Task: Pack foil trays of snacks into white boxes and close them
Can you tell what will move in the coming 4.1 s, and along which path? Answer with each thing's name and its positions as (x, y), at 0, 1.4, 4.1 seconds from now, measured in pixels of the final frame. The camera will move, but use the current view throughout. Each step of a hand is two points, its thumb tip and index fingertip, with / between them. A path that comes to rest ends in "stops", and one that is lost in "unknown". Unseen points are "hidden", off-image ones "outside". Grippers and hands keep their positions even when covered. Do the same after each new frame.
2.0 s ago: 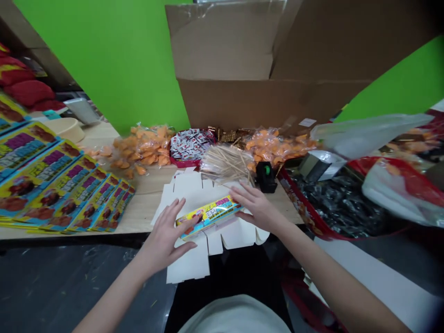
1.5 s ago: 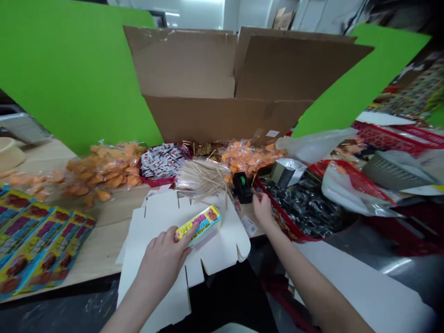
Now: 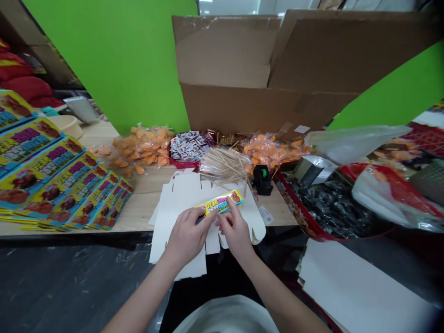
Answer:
printed snack box with white inside: (219, 205) hidden outside
printed snack box with white inside: (191, 196) (191, 196) (215, 228)
left hand: (207, 223)/(215, 213) outside (194, 193)/(190, 195)
right hand: (220, 215)/(225, 197) (238, 240)/(230, 229) (227, 173)/(220, 180)

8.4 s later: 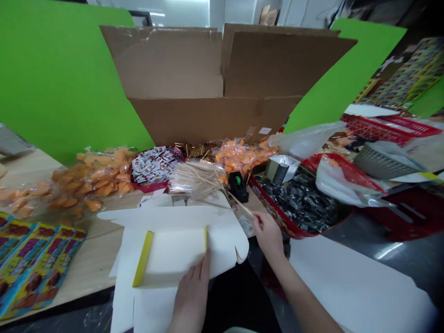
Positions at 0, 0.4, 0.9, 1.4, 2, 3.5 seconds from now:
wooden stick: (241, 204) (183, 251) stops
foil tray: hidden hidden (282, 163) (271, 171) (173, 253) (171, 255)
left hand: (196, 284)/(207, 251) (181, 287)/(172, 272) (209, 288)/(206, 262) (209, 277)/(210, 251) (165, 287)/(176, 281) (178, 275)/(179, 254)
right hand: (257, 216)/(252, 214) (198, 271)/(194, 268) (273, 166)/(276, 163) (276, 182)/(276, 184) (258, 185)/(253, 186) (282, 189)/(278, 184)

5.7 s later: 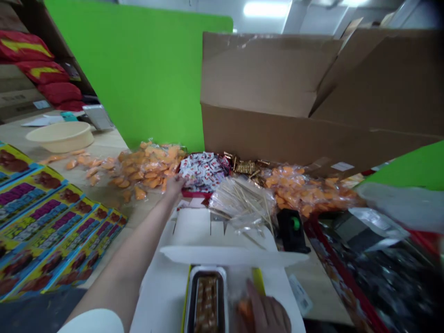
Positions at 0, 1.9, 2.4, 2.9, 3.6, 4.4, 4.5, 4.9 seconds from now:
printed snack box with white inside: (225, 287) hidden hidden (219, 297) (227, 299) (224, 299) (225, 299) outside
red and white sachet: (182, 174) (210, 295) (210, 295) (210, 295) (210, 295) (210, 295) (210, 295) hidden
orange snack in clear wrapper: hidden (135, 193) (147, 184) (136, 201) (199, 274) (218, 315) (218, 315) hidden
orange snack in clear wrapper: hidden hidden hidden hidden (268, 310) (246, 295) (246, 295) hidden
left hand: (185, 173)/(185, 175) (157, 204)/(142, 191) (157, 190)/(155, 184) (119, 207)/(123, 203) (184, 321)/(192, 290) (177, 260)/(170, 245) (181, 259)/(179, 246) outside

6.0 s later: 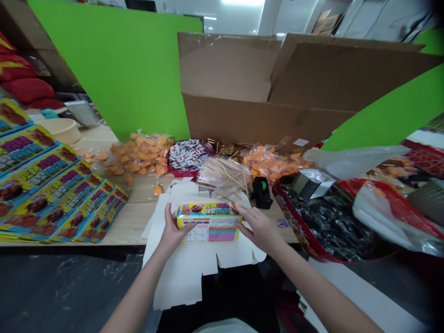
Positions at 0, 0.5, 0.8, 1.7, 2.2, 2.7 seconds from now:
printed snack box with white inside: (210, 222) (210, 224) (211, 233) (223, 219) stops
left hand: (192, 222)/(174, 202) (177, 209)/(183, 199) (184, 254)/(192, 230) (207, 231)/(218, 216) (211, 234)/(217, 217) (204, 239)/(214, 232)
right hand: (240, 219)/(233, 206) (236, 225)/(233, 210) (240, 231)/(237, 211) unknown

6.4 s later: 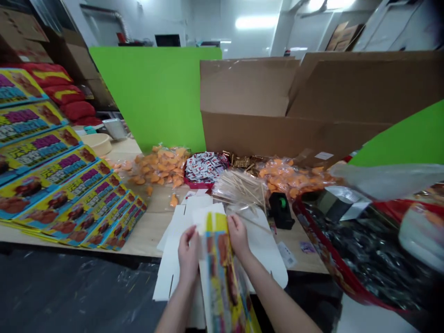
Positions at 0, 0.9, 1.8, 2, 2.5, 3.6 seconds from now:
printed snack box with white inside: (222, 268) (236, 249) (236, 256) (235, 249) (238, 248) (235, 239)
right hand: (228, 217)/(224, 224) (303, 219)/(299, 209) (227, 241)/(224, 227) (248, 285)/(242, 268) (264, 271)/(266, 281) (244, 296)/(236, 283)

